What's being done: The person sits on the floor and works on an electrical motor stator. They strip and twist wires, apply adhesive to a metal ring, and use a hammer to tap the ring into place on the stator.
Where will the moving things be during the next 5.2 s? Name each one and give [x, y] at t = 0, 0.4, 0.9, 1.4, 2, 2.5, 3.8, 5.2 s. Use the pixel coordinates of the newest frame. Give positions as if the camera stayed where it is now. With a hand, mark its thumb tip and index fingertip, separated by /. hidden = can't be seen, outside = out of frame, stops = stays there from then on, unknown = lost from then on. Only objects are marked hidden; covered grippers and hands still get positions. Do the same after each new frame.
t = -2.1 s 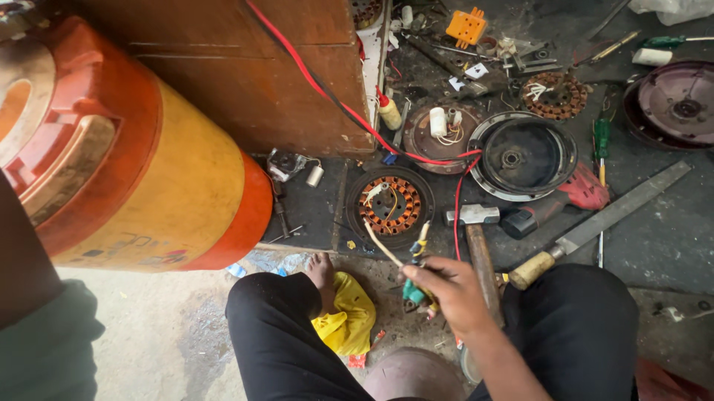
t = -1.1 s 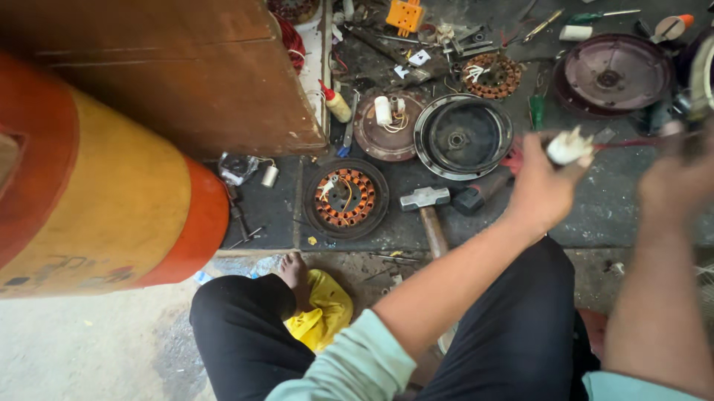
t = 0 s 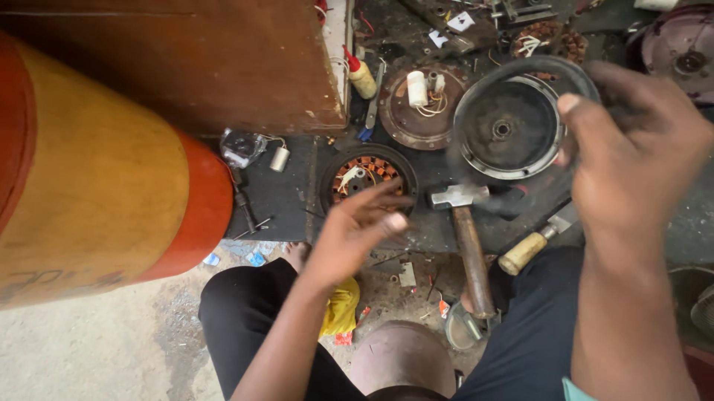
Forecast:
dark metal rotor ring: [527, 136] [452, 198] [458, 217] [371, 187] [202, 246] [206, 236] [288, 222] [347, 181]
copper-wound stator in black housing: [368, 184] [368, 184] [368, 184] [368, 184] [365, 190] [366, 191] [512, 129] [526, 111]
left hand: [395, 219]/[394, 184] [406, 246]/[433, 204] [403, 252]/[434, 209] [334, 204]/[334, 200] [210, 188]/[210, 180] [225, 182]/[228, 176] [288, 179]/[288, 166] [351, 180]/[341, 159]
right hand: [570, 110]/[585, 85] [504, 189]/[502, 127] [533, 238]/[520, 159] [441, 222]/[448, 181] [388, 223]/[386, 210] [390, 227]/[389, 206] [508, 177]/[512, 159] [384, 240]/[387, 197]

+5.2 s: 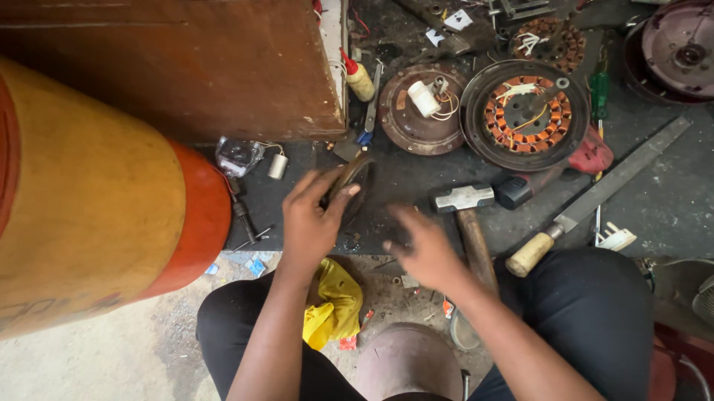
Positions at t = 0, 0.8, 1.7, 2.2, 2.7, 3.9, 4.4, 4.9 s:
left hand: [353, 188]/[342, 167] [358, 181]/[356, 165] [335, 165]/[335, 153] [341, 167]/[337, 151] [345, 170]/[339, 154] [357, 177]/[359, 148] [352, 173]/[353, 144] [357, 178]/[355, 146]
right hand: [388, 246]/[390, 203] [348, 282]/[338, 239] [411, 202]/[398, 183] [389, 205]/[389, 204] [384, 214]/[385, 202] [408, 185]/[402, 202] [417, 176]/[409, 195] [466, 147]/[449, 162]

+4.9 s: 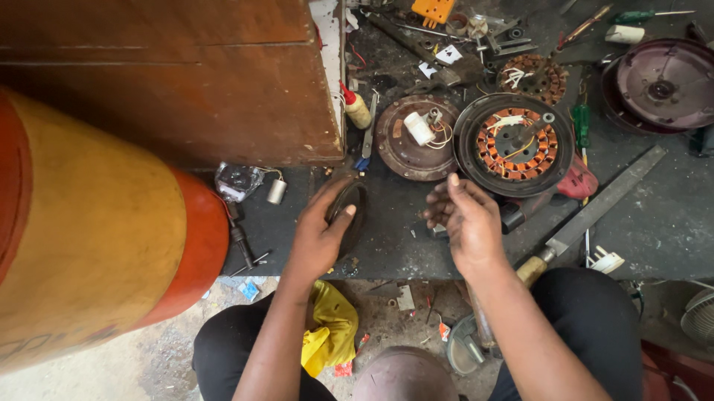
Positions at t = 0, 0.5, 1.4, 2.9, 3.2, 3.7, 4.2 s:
squeeze bottle with red nozzle: [356, 109] [356, 109] [356, 109] [356, 109] [356, 109] [386, 125] [404, 233]
left hand: [353, 208]/[350, 177] [345, 204]/[341, 177] [332, 198]/[336, 176] [344, 203]/[330, 189] [347, 202]/[336, 189] [347, 188]/[352, 172] [360, 197]/[372, 185]
right hand: [456, 179]/[441, 192] [424, 205]/[422, 203] [370, 274]/[357, 248] [416, 215]/[409, 186] [362, 122]/[374, 73] [365, 133]/[391, 99] [402, 254]/[398, 223]

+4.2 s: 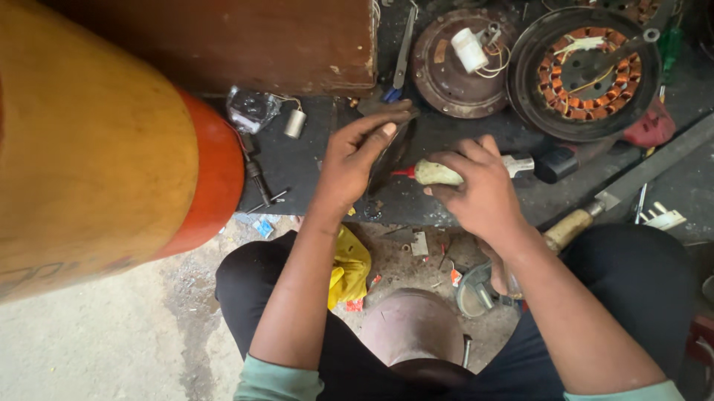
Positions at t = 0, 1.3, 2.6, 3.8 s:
squeeze bottle with red nozzle: [435, 173] [434, 166] [437, 171] [401, 3]
left hand: [392, 128]/[406, 115] [390, 126]/[405, 113] [386, 122]/[398, 108] [380, 119]/[389, 104]
right hand: [431, 195]/[431, 161] [425, 188]/[426, 151] [429, 178]/[440, 159] [460, 96]/[469, 81]

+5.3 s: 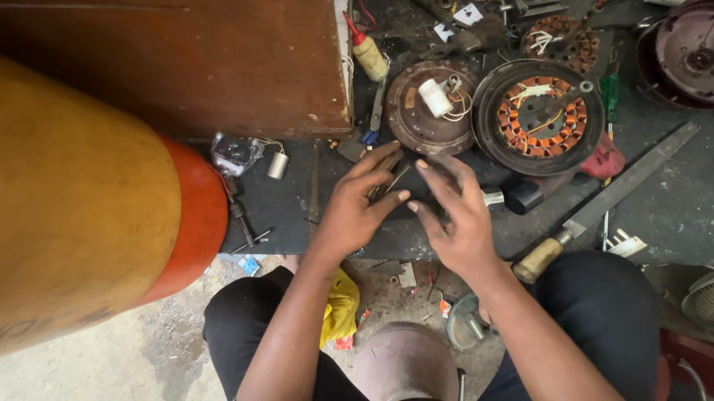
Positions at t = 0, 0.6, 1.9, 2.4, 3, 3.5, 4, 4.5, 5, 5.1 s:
gray sandpaper sheet: [413, 184] [411, 192] [419, 211] [443, 191] [424, 225] [540, 175] [512, 241] stops
small sandpaper scrap: hidden hidden hidden hidden hidden [418, 198] [373, 210] hidden hidden hidden
left hand: [406, 197]/[398, 183] [405, 203]/[398, 188] [397, 214]/[399, 204] [403, 208]/[399, 202] [403, 198]/[397, 179] [373, 165]/[375, 136] [380, 169]/[386, 142] [387, 175]/[395, 149] [395, 176]/[403, 150] [395, 175]/[404, 149]
right hand: [416, 206]/[423, 165] [416, 206]/[414, 179] [409, 211]/[411, 208] [450, 175]/[445, 179] [416, 213]/[416, 210] [420, 206]/[422, 186] [376, 249]/[360, 217] [370, 266]/[348, 223] [388, 243]/[369, 209] [385, 249]/[369, 221]

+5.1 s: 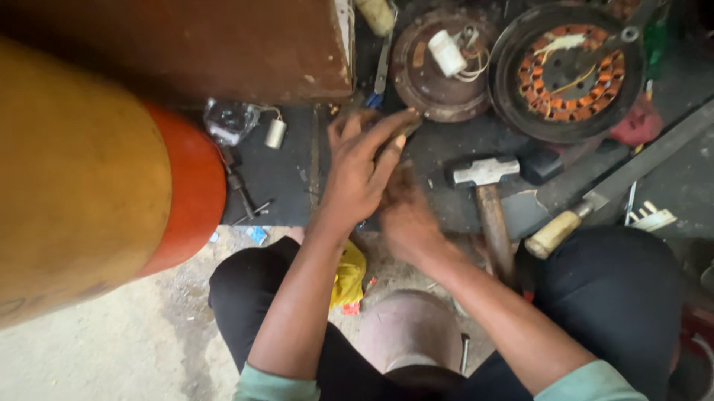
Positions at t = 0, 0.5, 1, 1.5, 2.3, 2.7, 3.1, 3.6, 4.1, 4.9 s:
dark metal rotor ring: [395, 151] [396, 148] [383, 141] [381, 150] [383, 155] [381, 154] [383, 152] [389, 153] [407, 192] [359, 127]
left hand: [398, 141]/[409, 112] [397, 141]/[407, 111] [395, 131]/[386, 89] [390, 151]/[398, 119] [392, 155]/[401, 122] [392, 156]/[401, 123] [393, 154]/[402, 122] [399, 152]/[408, 120] [397, 159]/[405, 131] [357, 144]/[358, 90]
right hand: [390, 220]/[374, 191] [387, 220]/[368, 190] [378, 208]/[370, 193] [393, 215]/[366, 172] [384, 218]/[368, 187] [376, 221]/[365, 191] [376, 226]/[359, 192] [384, 213]/[370, 183] [426, 194]/[412, 173] [401, 174]/[402, 138]

